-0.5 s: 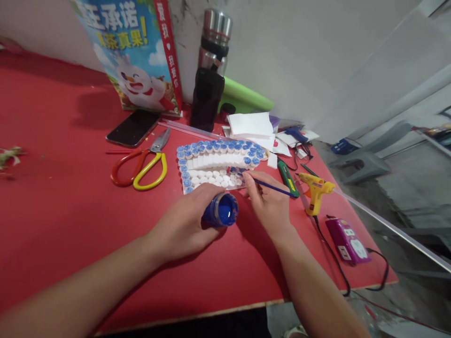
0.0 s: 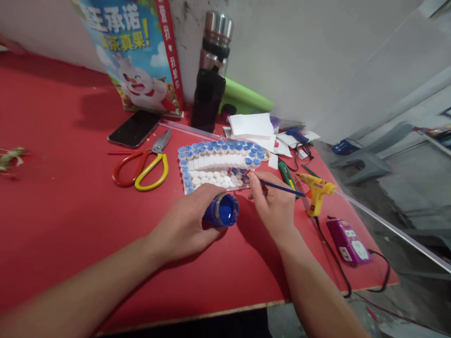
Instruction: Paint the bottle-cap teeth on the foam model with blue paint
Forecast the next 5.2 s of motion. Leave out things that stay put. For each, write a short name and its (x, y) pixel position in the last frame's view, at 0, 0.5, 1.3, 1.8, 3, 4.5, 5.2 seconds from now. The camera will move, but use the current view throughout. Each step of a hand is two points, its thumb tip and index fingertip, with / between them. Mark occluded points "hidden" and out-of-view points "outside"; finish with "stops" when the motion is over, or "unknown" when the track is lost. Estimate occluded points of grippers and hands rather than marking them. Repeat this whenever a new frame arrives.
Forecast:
blue paintbrush: (271, 185) (262, 184) (270, 186) (273, 186) (312, 181) (287, 195) (291, 191)
right hand: (252, 177)/(246, 177) (245, 176)/(240, 174) (252, 178)/(248, 177) (252, 177)/(248, 174) (303, 169)/(283, 186) (256, 195)/(250, 206) (265, 190)/(257, 199)

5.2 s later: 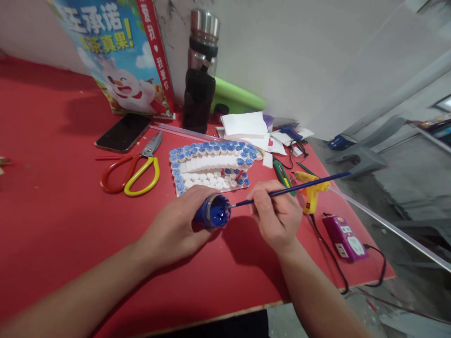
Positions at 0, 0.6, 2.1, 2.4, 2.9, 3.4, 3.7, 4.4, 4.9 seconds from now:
blue paintbrush: (282, 192) (299, 179) (269, 182) (273, 183) (268, 182) (269, 183) (269, 182) (270, 182) (275, 181)
right hand: (256, 192)/(248, 201) (289, 171)/(276, 184) (247, 176)/(243, 181) (251, 177)/(246, 183) (247, 177)/(243, 179) (247, 178)/(243, 180) (247, 177)/(243, 181) (247, 177)/(243, 181) (252, 176)/(248, 185)

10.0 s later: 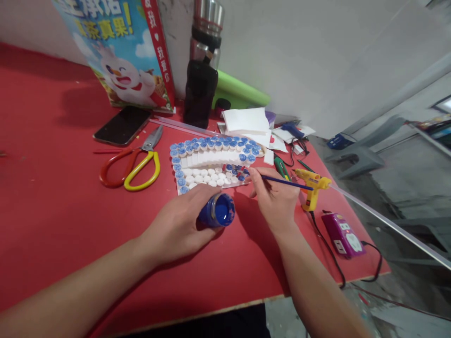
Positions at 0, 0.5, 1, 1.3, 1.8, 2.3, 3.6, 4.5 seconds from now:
blue paintbrush: (275, 179) (271, 180) (270, 180) (273, 179) (277, 180) (272, 180) (268, 169) (260, 184)
jar of blue paint: (218, 211) (218, 211) (219, 211) (218, 211) (219, 210) (218, 211) (211, 205) (207, 204)
left hand: (219, 221)/(225, 196) (219, 221)/(225, 196) (220, 222)/(225, 197) (218, 223)/(225, 197) (219, 222)/(225, 196) (219, 222)/(225, 197) (214, 214)/(219, 193) (214, 219)/(214, 187)
right hand: (252, 170)/(248, 174) (249, 171)/(245, 177) (248, 171)/(245, 176) (251, 171)/(247, 178) (253, 171)/(249, 177) (250, 171)/(246, 178) (253, 161)/(264, 162) (253, 176)/(250, 170)

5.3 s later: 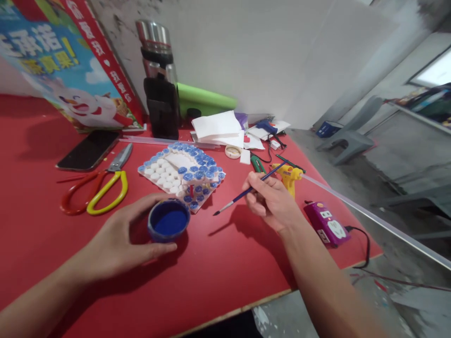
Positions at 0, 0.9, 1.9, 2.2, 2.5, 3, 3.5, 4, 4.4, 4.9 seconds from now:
blue paintbrush: (248, 191) (236, 188) (233, 188) (233, 189) (234, 191) (234, 190) (236, 190) (235, 187) (236, 190) (243, 187)
left hand: (178, 236)/(175, 201) (180, 241)/(178, 205) (181, 241)/(182, 207) (181, 239)/(180, 205) (181, 240)/(180, 205) (182, 239)/(181, 205) (181, 238)/(181, 205) (182, 240)/(183, 206) (184, 238)/(182, 207) (184, 243)/(187, 211)
right hand: (248, 173)/(246, 190) (214, 184)/(218, 190) (212, 184)/(215, 191) (212, 185)/(215, 192) (212, 186)/(216, 193) (213, 186)/(216, 192) (214, 186)/(218, 192) (215, 183)/(220, 191) (215, 186)/(218, 193) (222, 182)/(224, 191)

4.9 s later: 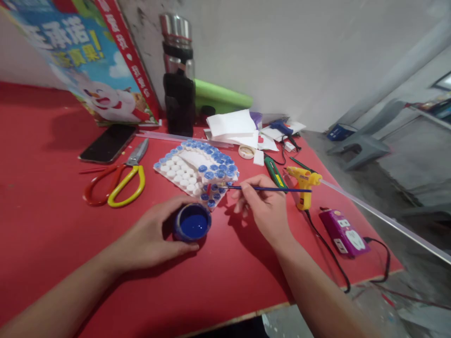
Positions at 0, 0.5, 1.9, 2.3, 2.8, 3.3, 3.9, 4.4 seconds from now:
blue paintbrush: (262, 189) (254, 194) (293, 207) (234, 178) (258, 176) (323, 205) (298, 195) (265, 183)
jar of blue paint: (191, 223) (197, 234) (183, 228) (183, 229) (187, 232) (192, 231) (194, 229) (191, 222)
left hand: (200, 242)/(202, 209) (198, 255)/(208, 223) (181, 256)/(200, 218) (183, 256)/(200, 222) (184, 258)/(199, 221) (192, 257)/(204, 221) (194, 254)/(204, 219) (196, 244)/(201, 211)
right hand: (241, 182)/(241, 192) (231, 185)/(233, 193) (249, 187)/(281, 177) (205, 184)/(234, 150) (234, 179)/(254, 156) (292, 171)/(283, 165) (322, 177)/(265, 199) (260, 180)/(250, 194)

